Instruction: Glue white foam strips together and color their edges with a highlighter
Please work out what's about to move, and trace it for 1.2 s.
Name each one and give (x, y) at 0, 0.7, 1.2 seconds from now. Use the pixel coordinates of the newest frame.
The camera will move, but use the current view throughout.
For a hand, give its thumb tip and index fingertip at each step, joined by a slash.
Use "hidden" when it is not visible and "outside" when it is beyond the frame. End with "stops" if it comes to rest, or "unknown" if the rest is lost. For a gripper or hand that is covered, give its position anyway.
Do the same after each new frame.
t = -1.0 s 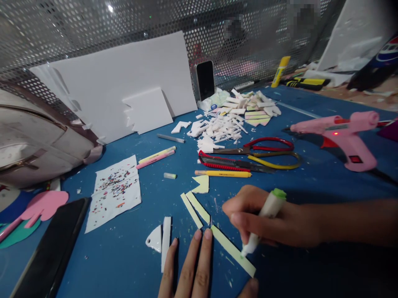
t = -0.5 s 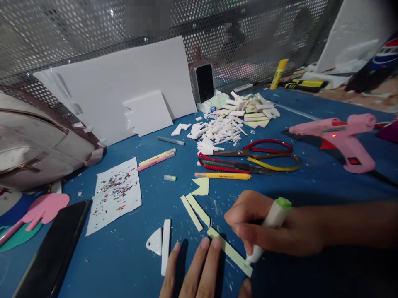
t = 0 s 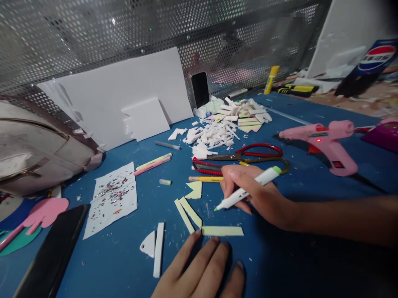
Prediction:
long white foam strip: (159, 249) (159, 249) (188, 275)
right hand: (225, 171)/(231, 199) (221, 167)/(221, 182) (221, 176)/(223, 192)

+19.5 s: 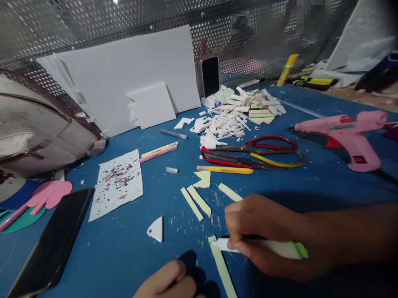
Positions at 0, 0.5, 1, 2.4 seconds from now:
white highlighter with green end: (261, 248) (273, 236) (273, 219) (243, 235)
white triangular foam piece: (156, 230) (156, 230) hidden (198, 243)
right hand: (239, 245)/(249, 256) (251, 239)/(264, 252) (252, 209)/(256, 227) (229, 234)/(235, 247)

